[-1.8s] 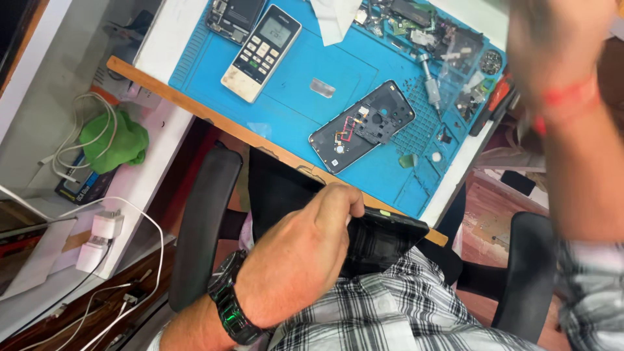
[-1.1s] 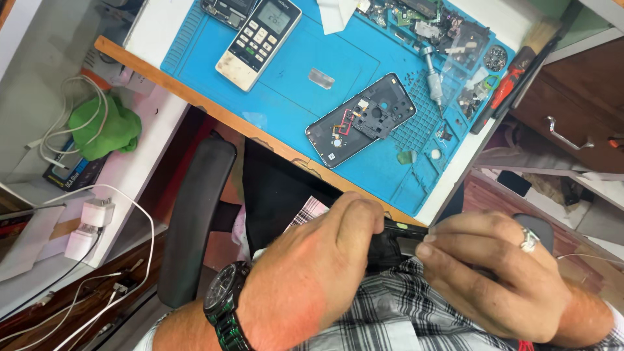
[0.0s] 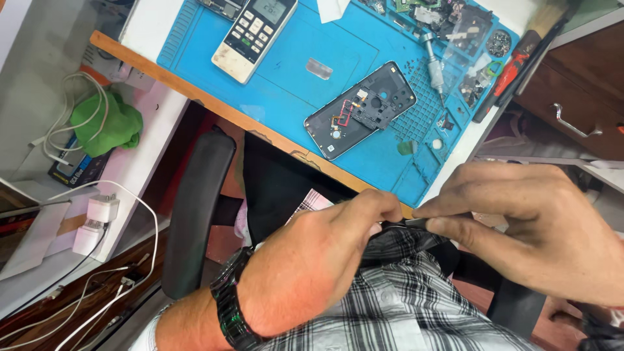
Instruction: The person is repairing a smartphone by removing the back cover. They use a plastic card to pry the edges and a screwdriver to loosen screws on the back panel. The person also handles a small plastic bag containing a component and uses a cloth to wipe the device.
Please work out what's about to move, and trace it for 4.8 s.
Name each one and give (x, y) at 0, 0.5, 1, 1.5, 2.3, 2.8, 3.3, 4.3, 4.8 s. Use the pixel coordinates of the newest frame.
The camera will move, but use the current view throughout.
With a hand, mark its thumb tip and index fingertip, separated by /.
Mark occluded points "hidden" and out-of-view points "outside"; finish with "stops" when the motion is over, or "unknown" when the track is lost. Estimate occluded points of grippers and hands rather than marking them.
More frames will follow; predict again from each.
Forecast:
black and silver phone mid-frame: (392, 226) (401, 226) (400, 229) (398, 230) (394, 223) (394, 224) (398, 225) (399, 212) (409, 219)
phone display panel: (392, 244) (395, 242) (398, 241) (395, 243) hidden hidden hidden hidden (414, 240)
thin metal pry blade: (417, 224) (423, 231) (420, 232) (414, 233) (405, 226) (403, 227) (404, 230) (411, 227) (453, 224)
left hand: (371, 230)/(389, 203) (380, 234)/(392, 205) (381, 240)/(397, 209) (381, 239)/(396, 208) (386, 230)/(381, 209) (389, 235)/(382, 210) (391, 237)/(383, 207) (388, 236)/(392, 224) (376, 241)/(396, 229)
right hand: (447, 230)/(430, 217) (459, 235)/(433, 214) (441, 225)/(436, 219) (442, 220)/(431, 219) (432, 213)/(417, 212) (415, 217)/(412, 213) (415, 217)/(414, 213) (412, 220)/(410, 216) (479, 225)/(474, 211)

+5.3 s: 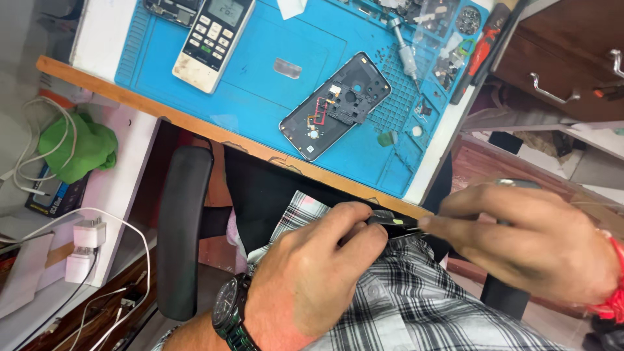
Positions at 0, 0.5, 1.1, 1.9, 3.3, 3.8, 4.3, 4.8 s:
black and silver phone mid-frame: (386, 219) (391, 217) (399, 216) (394, 224) (384, 217) (370, 202) (360, 191) (366, 188)
phone display panel: (394, 241) (398, 240) (398, 241) (394, 251) (388, 249) (363, 236) (353, 229) (359, 230)
thin metal pry blade: (414, 230) (418, 227) (419, 233) (421, 242) (417, 243) (401, 244) hidden hidden
left hand: (361, 248)/(375, 234) (365, 241)/(380, 227) (368, 245)/(389, 225) (359, 252)/(374, 232) (340, 242)/(363, 230) (327, 212)/(350, 202) (317, 200)/(337, 191) (324, 219)/(338, 204)
right hand: (461, 249)/(433, 221) (443, 236)/(430, 224) (474, 252)/(442, 216) (452, 250)/(436, 246) (434, 252)/(431, 256) (402, 247)/(417, 250) (387, 248)/(393, 249) (382, 255)/(391, 255)

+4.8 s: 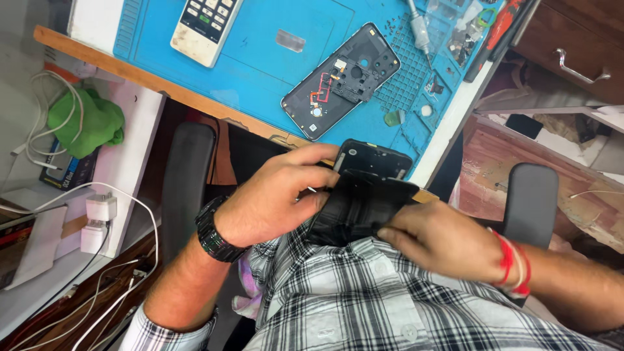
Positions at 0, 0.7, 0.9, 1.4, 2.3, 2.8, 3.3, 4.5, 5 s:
black and silver phone mid-frame: (369, 166) (365, 162) (357, 170) (338, 179) (309, 103) (253, 106) (327, 63) (372, 83) (384, 72)
phone display panel: (361, 209) (367, 208) (371, 215) (384, 295) (394, 246) (460, 99) hidden hidden hidden
left hand: (324, 197)/(339, 182) (320, 213)/(344, 188) (320, 221)/(349, 186) (321, 238)/(341, 177) (324, 153)/(311, 94) (276, 143)/(239, 94) (320, 90)/(299, 37) (346, 104)/(314, 49) (365, 149)/(367, 137)
right hand: (384, 235)/(394, 235) (387, 237)/(388, 236) (390, 241)/(383, 235) (385, 245)/(380, 238) (417, 231)/(405, 237) (485, 108)/(472, 98) outside (419, 133)/(406, 110) (426, 130)/(418, 103)

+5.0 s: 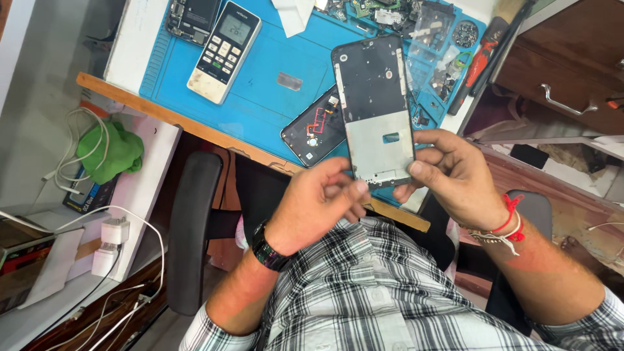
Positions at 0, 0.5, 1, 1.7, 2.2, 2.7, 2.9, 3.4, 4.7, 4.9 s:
black and silver phone mid-frame: (375, 114) (373, 116) (377, 116) (376, 115) (384, 113) (386, 111) (388, 110) (386, 112) (402, 99) (407, 96)
left hand: (359, 183)/(362, 171) (355, 185)/(362, 182) (349, 180)/(339, 189) (356, 186)/(340, 193) (348, 178)/(344, 188) (346, 197)/(340, 203) (368, 235)/(354, 237) (357, 206)/(366, 198) (331, 204)/(341, 191) (350, 219)/(356, 203)
right hand: (416, 165)/(408, 140) (411, 170)/(405, 143) (409, 174)/(405, 146) (409, 173)/(405, 144) (418, 169)/(412, 141) (422, 168)/(415, 139) (422, 168)/(415, 138) (422, 169)/(416, 138) (435, 158)/(427, 127) (438, 155)/(432, 125)

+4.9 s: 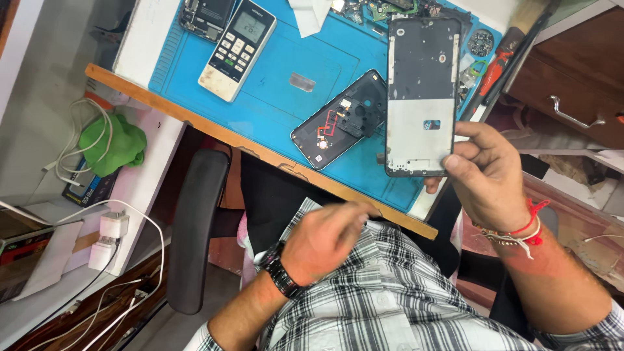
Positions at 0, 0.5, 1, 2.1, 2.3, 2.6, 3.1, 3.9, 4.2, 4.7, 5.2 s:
black and silver phone mid-frame: (422, 98) (319, 180) (307, 186) (299, 137) (305, 141) (312, 136) (321, 138) (339, 141) (316, 125) (264, 123) (267, 123)
blue-handled screwdriver tool: hidden hidden hidden (397, 215) (390, 216) (389, 219) (385, 223) (381, 231) (377, 236) (382, 245) (379, 244)
left hand: (359, 220)/(366, 205) (253, 149)/(299, 108) (246, 151)/(290, 120) (249, 66)/(312, 41) (268, 68)/(327, 50) (280, 63)/(340, 48) (290, 64)/(352, 49) (310, 72)/(366, 58) (256, 58)/(321, 47) (162, 126)/(225, 68) (168, 134)/(221, 68)
right hand: (451, 159)/(445, 129) (380, 206)/(369, 188) (518, 21)/(530, 6) (395, 244)/(351, 207) (392, 246)/(346, 213) (390, 249)/(345, 216) (386, 254)/(342, 217) (383, 257)/(339, 214) (386, 262)/(344, 208) (387, 265)/(357, 206) (382, 265)/(359, 208)

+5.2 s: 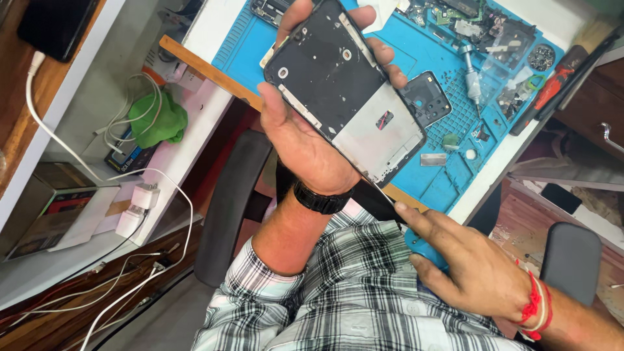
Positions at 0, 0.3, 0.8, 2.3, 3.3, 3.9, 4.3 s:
black and silver phone mid-frame: (346, 98) (346, 98) (353, 104) (358, 105) (352, 112) (350, 120) (353, 126)
blue-handled screwdriver tool: (419, 241) (418, 241) (414, 241) (412, 239) (403, 240) (397, 241) (391, 241)
left hand: (256, 94)/(312, 40) (259, 95)/(308, 40) (266, 100)/(315, 45) (276, 108)/(332, 50) (256, 119)/(323, 66) (251, 116)/(321, 73) (261, 124)/(340, 83)
right hand: (419, 263)/(403, 202) (417, 261)/(401, 199) (413, 260)/(398, 194) (406, 256)/(397, 191) (396, 259)/(388, 194) (390, 259)/(382, 194) (384, 258)/(377, 193)

